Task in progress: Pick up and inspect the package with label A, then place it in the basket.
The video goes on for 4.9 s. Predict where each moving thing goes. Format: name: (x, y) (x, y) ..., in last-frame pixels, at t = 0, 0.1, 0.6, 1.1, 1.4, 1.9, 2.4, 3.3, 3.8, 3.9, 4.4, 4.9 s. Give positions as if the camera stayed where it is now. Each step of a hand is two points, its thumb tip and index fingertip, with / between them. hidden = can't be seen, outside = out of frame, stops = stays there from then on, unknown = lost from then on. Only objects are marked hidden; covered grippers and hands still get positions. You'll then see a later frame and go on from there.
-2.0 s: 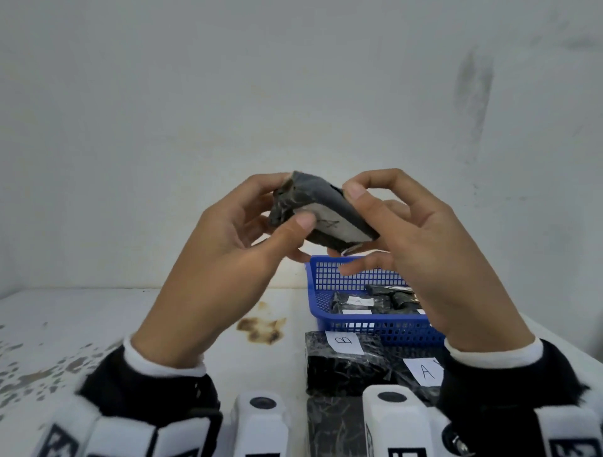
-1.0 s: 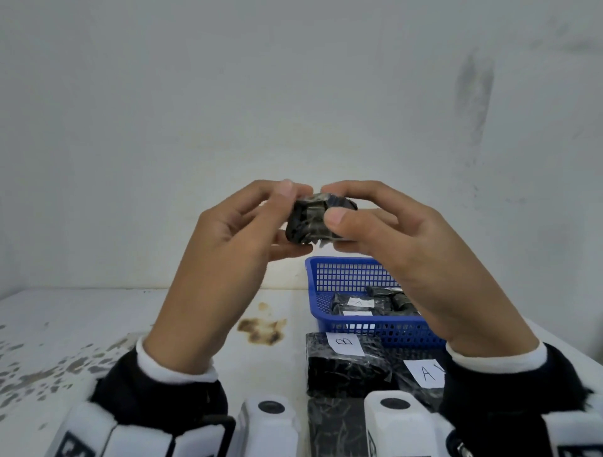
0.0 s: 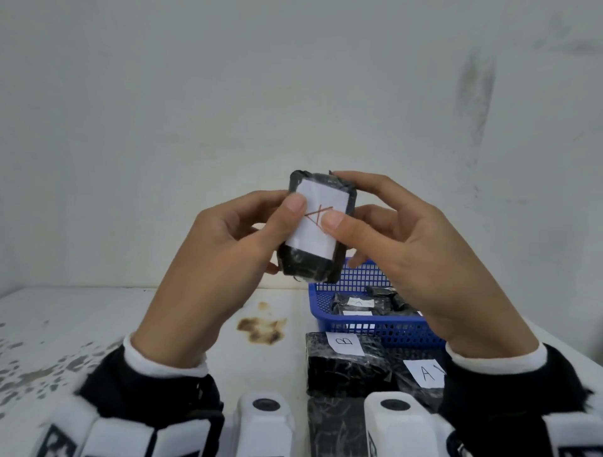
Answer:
small black package labeled A: (317, 226) (318, 230) (319, 218) (310, 227) (309, 213) (312, 227) (320, 240) (322, 217) (315, 224) (314, 227) (359, 253) (363, 266)
left hand: (306, 203)/(319, 201) (306, 208)/(319, 196) (299, 202)/(316, 195) (301, 181)/(304, 219) (295, 219)/(285, 185) (307, 214)/(303, 190) (312, 215)/(309, 199) (323, 211)/(309, 183) (311, 199)/(307, 189) (310, 203)/(305, 190) (313, 237)/(314, 221) (310, 278)/(303, 270)
right hand: (330, 216)/(322, 177) (336, 210)/(323, 182) (341, 209)/(325, 180) (319, 231)/(312, 215) (323, 203)/(328, 154) (316, 226)/(320, 172) (324, 216)/(323, 194) (351, 197)/(339, 184) (333, 224)/(328, 192) (337, 218)/(327, 198) (365, 239)/(366, 234) (369, 258)/(366, 255)

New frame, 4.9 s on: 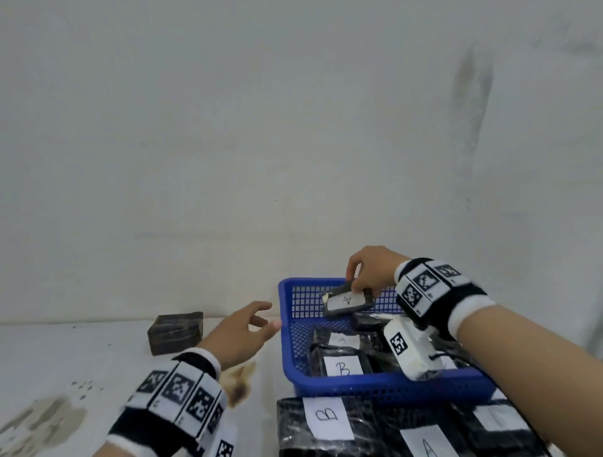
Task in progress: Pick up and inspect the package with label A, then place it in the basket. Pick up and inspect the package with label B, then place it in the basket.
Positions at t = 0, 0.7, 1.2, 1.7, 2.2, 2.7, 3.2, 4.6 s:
small black package labeled A: (348, 300) (334, 322) stops
small black package with red B label: (175, 333) (175, 333) (187, 318) hidden hidden hidden hidden hidden
left hand: (282, 319)/(274, 304) (216, 327)/(213, 305) (192, 329)/(182, 310) (249, 235)/(268, 258) (291, 322)/(294, 276) (356, 359)/(327, 254) (344, 378)/(323, 258) (348, 345)/(293, 258)
right hand: (354, 286)/(350, 281) (343, 320)/(342, 317) (341, 290)/(342, 291) (295, 281)/(274, 180) (390, 344)/(350, 272) (424, 367)/(387, 254) (392, 364)/(362, 261) (392, 345)/(419, 221)

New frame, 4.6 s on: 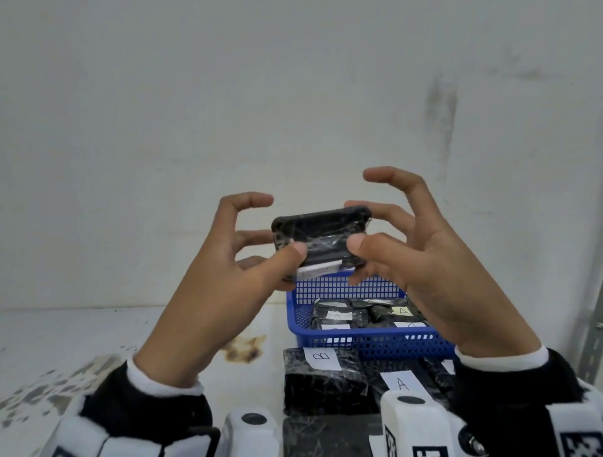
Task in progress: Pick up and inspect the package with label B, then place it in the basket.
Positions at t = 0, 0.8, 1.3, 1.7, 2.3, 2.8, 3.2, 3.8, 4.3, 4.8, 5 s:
small black package with red B label: (320, 243) (317, 253) (314, 238) (308, 245) (307, 239) (305, 242) (311, 250) (312, 242) (322, 237) (314, 252) (312, 256)
left hand: (315, 238)/(289, 203) (304, 230)/(311, 227) (312, 231)/(304, 219) (296, 230)/(310, 237) (294, 243)/(294, 223) (304, 231)/(304, 220) (306, 218)/(304, 207) (302, 232)/(314, 238) (327, 239)/(287, 201) (316, 246)/(310, 215) (299, 236)/(316, 228)
right hand: (341, 247)/(354, 185) (340, 241)/(324, 223) (341, 239)/(329, 202) (331, 244)/(325, 217) (321, 243)/(328, 205) (326, 252)/(315, 216) (342, 229)/(327, 217) (327, 253)/(321, 216) (346, 235)/(341, 232) (315, 247)/(309, 226) (307, 258)/(310, 233)

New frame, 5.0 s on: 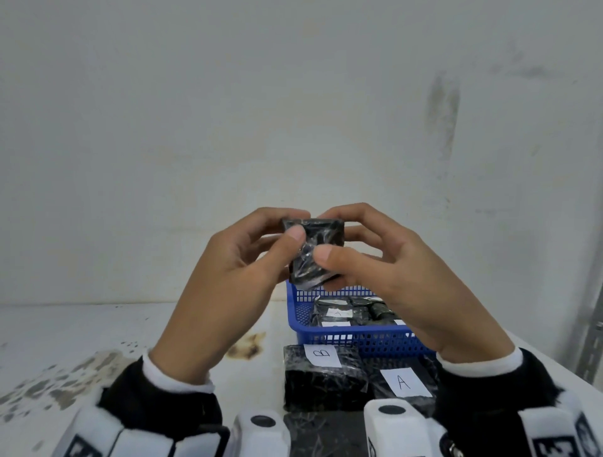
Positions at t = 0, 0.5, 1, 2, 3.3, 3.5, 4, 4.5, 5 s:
small black package with red B label: (314, 252) (316, 242) (316, 246) (316, 239) (319, 250) (316, 255) (320, 246) (325, 256) (300, 224)
left hand: (301, 232)/(318, 224) (311, 223)/(324, 233) (314, 241)/(311, 201) (303, 239)/(316, 207) (303, 238)/(303, 205) (308, 235)/(299, 207) (319, 238)/(310, 193) (332, 252)/(309, 220) (287, 225)/(289, 212)
right hand: (309, 254)/(312, 229) (330, 258)/(340, 158) (319, 250)/(318, 189) (320, 239)/(321, 188) (322, 251)/(317, 189) (316, 239)/(310, 204) (335, 239)/(316, 214) (341, 226)/(323, 191) (324, 252)/(320, 195)

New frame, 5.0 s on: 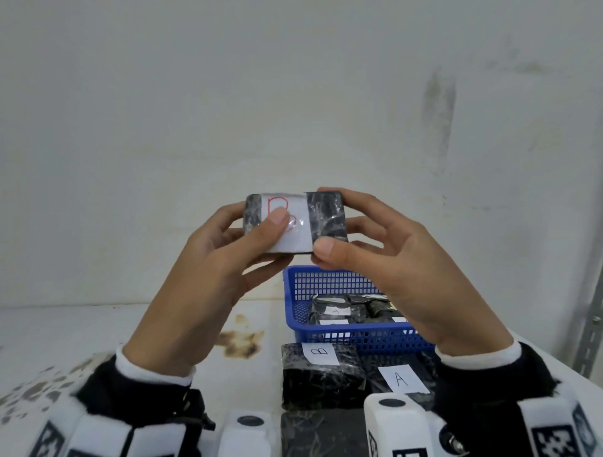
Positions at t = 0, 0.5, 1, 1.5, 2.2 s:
small black package with red B label: (295, 222) (303, 247) (323, 259) (307, 275) (319, 291)
left hand: (281, 224)/(284, 210) (294, 230)/(296, 225) (286, 272)/(276, 267) (291, 284)/(289, 272) (291, 284)/(288, 271)
right hand: (319, 250)/(314, 193) (318, 287)/(315, 231) (324, 260)/(340, 266) (310, 274)/(316, 271) (330, 295)/(319, 283)

